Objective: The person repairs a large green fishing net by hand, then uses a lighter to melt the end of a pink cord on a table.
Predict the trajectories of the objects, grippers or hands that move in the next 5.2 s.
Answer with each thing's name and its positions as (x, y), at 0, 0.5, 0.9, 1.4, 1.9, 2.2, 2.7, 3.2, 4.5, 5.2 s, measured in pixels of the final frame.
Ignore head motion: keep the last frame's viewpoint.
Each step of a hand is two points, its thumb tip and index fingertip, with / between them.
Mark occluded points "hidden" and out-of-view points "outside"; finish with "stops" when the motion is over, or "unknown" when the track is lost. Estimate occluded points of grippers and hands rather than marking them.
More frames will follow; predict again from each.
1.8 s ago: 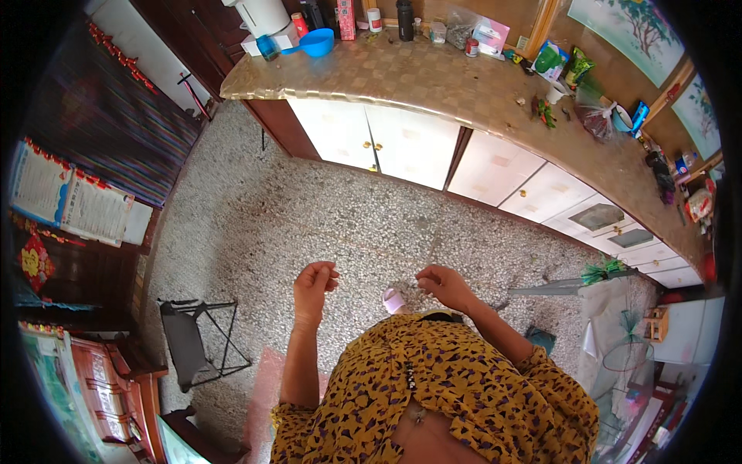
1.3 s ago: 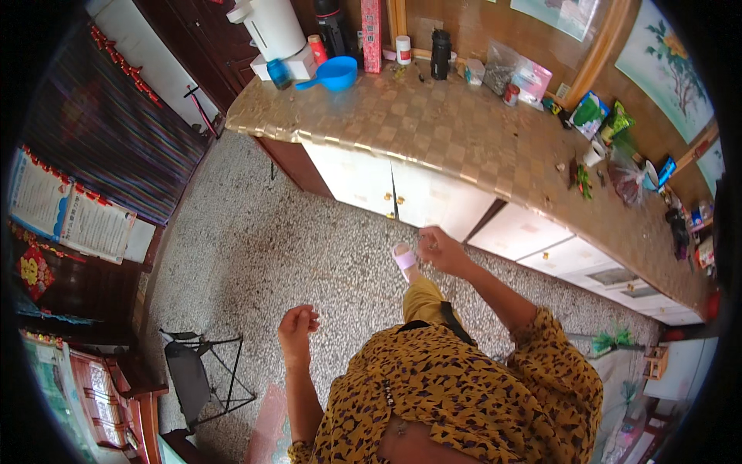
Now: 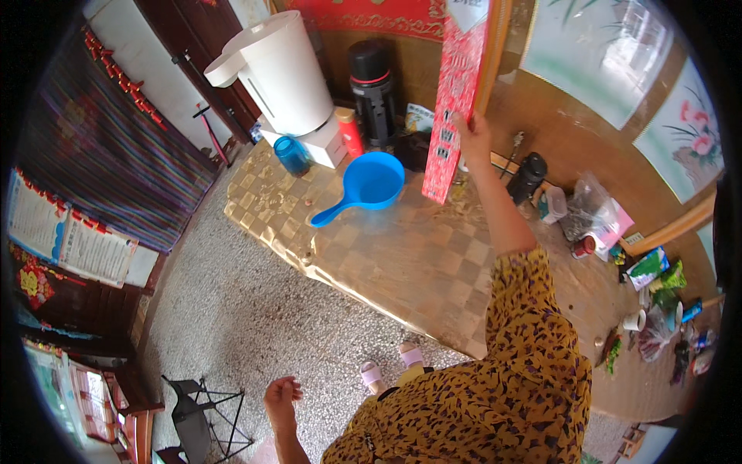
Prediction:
long red patterned incense box: (454, 99) (435, 246) (395, 314) (452, 364) (476, 353) (453, 353) (434, 340) (490, 297) (459, 123) (459, 123)
thin pink stick: hidden hidden hidden hidden hidden hidden (287, 338) (176, 262) (279, 344) (339, 300)
left hand: (287, 382)/(291, 380) (269, 312)/(274, 300) (268, 327)/(268, 324) (323, 380)/(323, 373) (341, 381)/(343, 373) (300, 359)/(305, 353) (260, 334)/(270, 330) (109, 308)/(114, 306) (175, 349)/(183, 346) (239, 331)/(252, 323)
right hand: (456, 115)/(459, 110) (478, 281)/(483, 259) (463, 332)/(464, 309) (463, 388)/(459, 363) (476, 376)/(470, 350) (482, 364)/(480, 339) (489, 358)/(489, 333) (523, 333)/(526, 315) (470, 136)/(497, 122) (439, 340)/(433, 337)

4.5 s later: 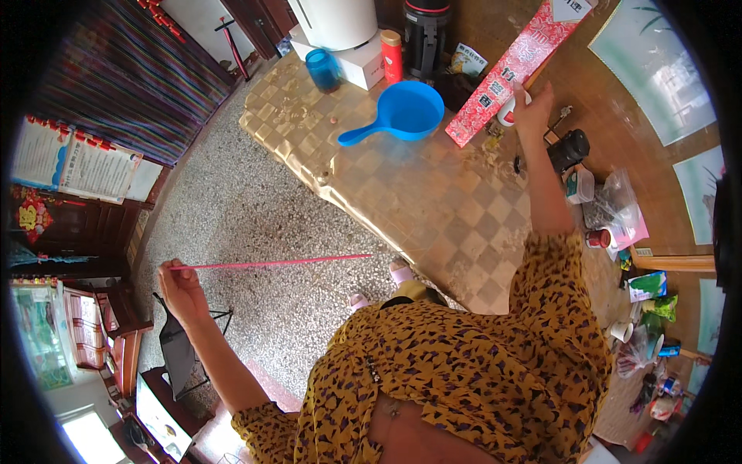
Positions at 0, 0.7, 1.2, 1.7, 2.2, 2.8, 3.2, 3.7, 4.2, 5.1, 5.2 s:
thin pink stick: (272, 263) (344, 222) (406, 245) (401, 240) (402, 238) (406, 236) (407, 235) (408, 230) (409, 228) stops
left hand: (160, 266)/(169, 263) (232, 246)/(246, 239) (296, 318)/(303, 318) (319, 323)/(322, 329) (331, 284)/(328, 287) (328, 280)/(326, 288) (335, 282)/(328, 288) (336, 282)/(326, 287) (337, 278)/(331, 284) (345, 301)/(345, 293) (347, 301)/(345, 293)
right hand: (516, 83)/(548, 80) (441, 286)/(436, 281) (479, 277)/(476, 271) stops

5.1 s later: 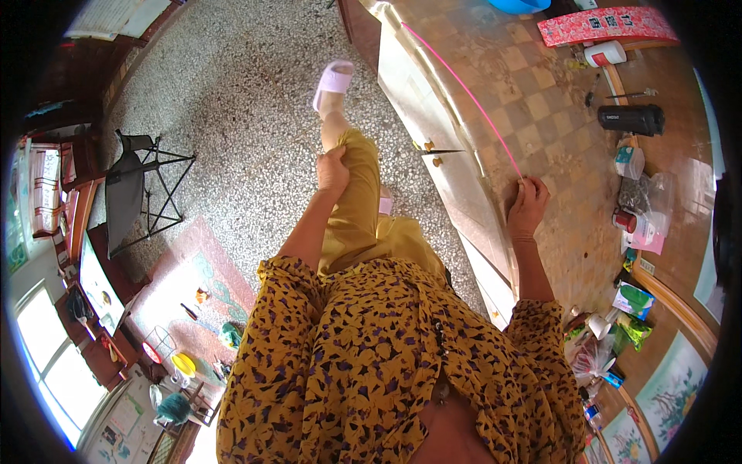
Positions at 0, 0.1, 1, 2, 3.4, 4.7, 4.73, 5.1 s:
thin pink stick: (471, 95) (471, 97) outside (467, 38) (472, 80) (462, 93) stops
small yellow-green lighter: (574, 65) (574, 65) (574, 65) (579, 80) (610, 140) (601, 132) stops
left hand: (341, 158)/(344, 149) (345, 157)/(345, 147) (431, 58)/(439, 52) (355, 66)/(360, 66) (331, 77)/(336, 82) (328, 88)/(329, 94) stops
right hand: (522, 185)/(523, 180) (521, 187)/(522, 182) (450, 82)/(452, 69) (570, 85)/(575, 85) (609, 135)/(583, 145) (595, 126)/(576, 139) stops

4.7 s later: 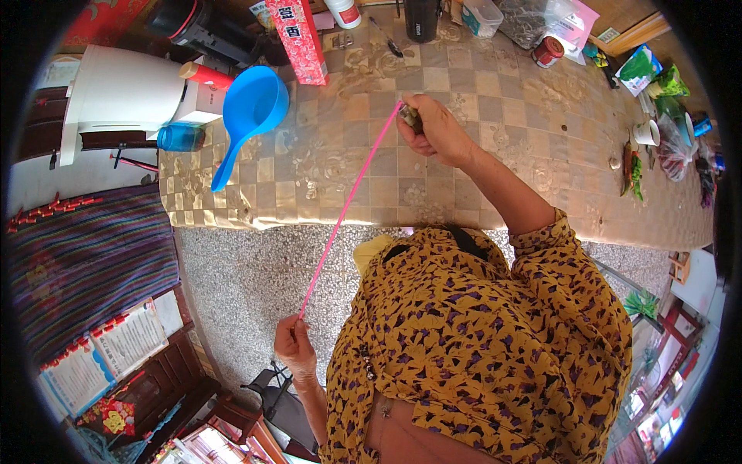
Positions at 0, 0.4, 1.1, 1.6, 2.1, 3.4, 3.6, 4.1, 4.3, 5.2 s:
small yellow-green lighter: (410, 117) (408, 119) (405, 122) (402, 125) (397, 126) (393, 130) (392, 131) (390, 132) stops
right hand: (409, 98)/(417, 135) (408, 94)/(417, 137) (406, 98)/(418, 140) (404, 99)/(417, 141) (402, 101)/(413, 143) (398, 102)/(411, 145) (398, 103)/(409, 145) stops

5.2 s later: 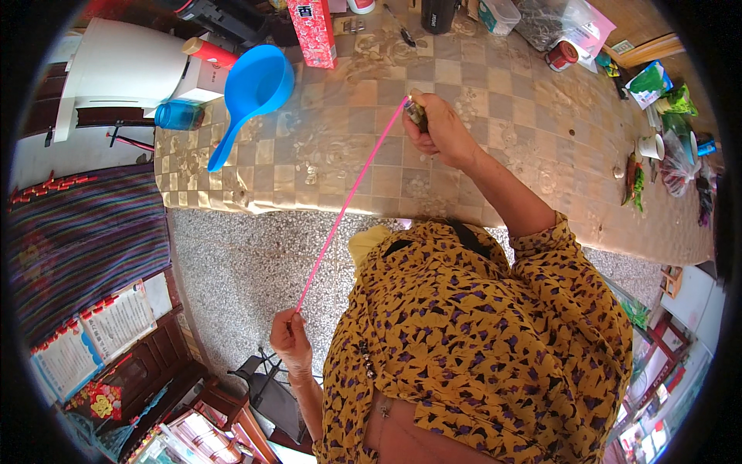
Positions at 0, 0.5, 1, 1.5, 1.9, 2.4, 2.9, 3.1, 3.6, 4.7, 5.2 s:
small yellow-green lighter: (416, 113) (416, 113) (413, 114) (412, 114) (412, 116) (413, 117) (413, 118) (413, 118) (413, 118) (442, 121) (449, 112)
right hand: (417, 91)/(422, 132) (416, 89)/(422, 133) (414, 92)/(421, 133) (413, 90)/(419, 134) (413, 92)/(419, 135) (413, 93)/(420, 136) (413, 94)/(419, 137) (413, 94)/(420, 137) (414, 96)/(419, 138) (448, 107)/(427, 115) (447, 112)/(446, 110)

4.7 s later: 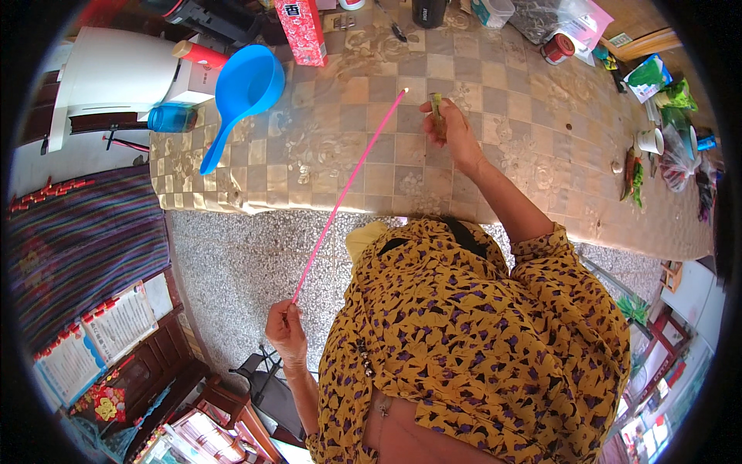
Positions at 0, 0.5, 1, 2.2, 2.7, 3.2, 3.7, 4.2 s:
thin pink stick: (343, 193) (344, 193) (352, 199) stops
small yellow-green lighter: (438, 116) (445, 107) (449, 105) (449, 112) (450, 115) (448, 116) (448, 116) (445, 110)
right hand: (444, 101)/(423, 110) (443, 107)/(442, 105) (443, 111)/(447, 104) (447, 117)/(453, 111) (444, 118)/(453, 109) (443, 120)/(452, 112) (444, 121)/(452, 112) (450, 116)/(453, 110)

